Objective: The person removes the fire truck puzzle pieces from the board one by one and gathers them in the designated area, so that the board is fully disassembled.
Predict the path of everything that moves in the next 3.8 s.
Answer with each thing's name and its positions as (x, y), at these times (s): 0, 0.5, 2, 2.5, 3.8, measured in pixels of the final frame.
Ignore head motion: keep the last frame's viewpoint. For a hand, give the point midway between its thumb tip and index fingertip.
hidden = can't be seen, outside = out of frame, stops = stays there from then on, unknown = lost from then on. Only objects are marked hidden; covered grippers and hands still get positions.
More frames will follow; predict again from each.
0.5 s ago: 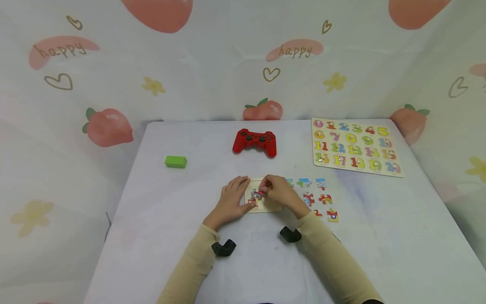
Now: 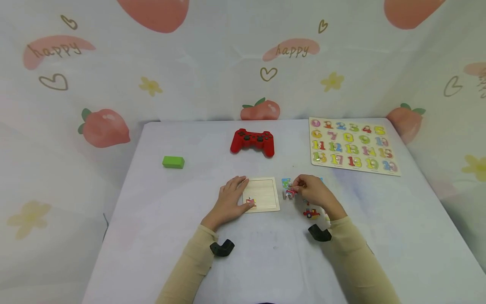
red, white and yellow corner puzzle piece: (251, 203) (251, 203) (251, 204) (252, 203) (290, 211)
right hand: (292, 189) (292, 192) (252, 205) (252, 201) (294, 209)

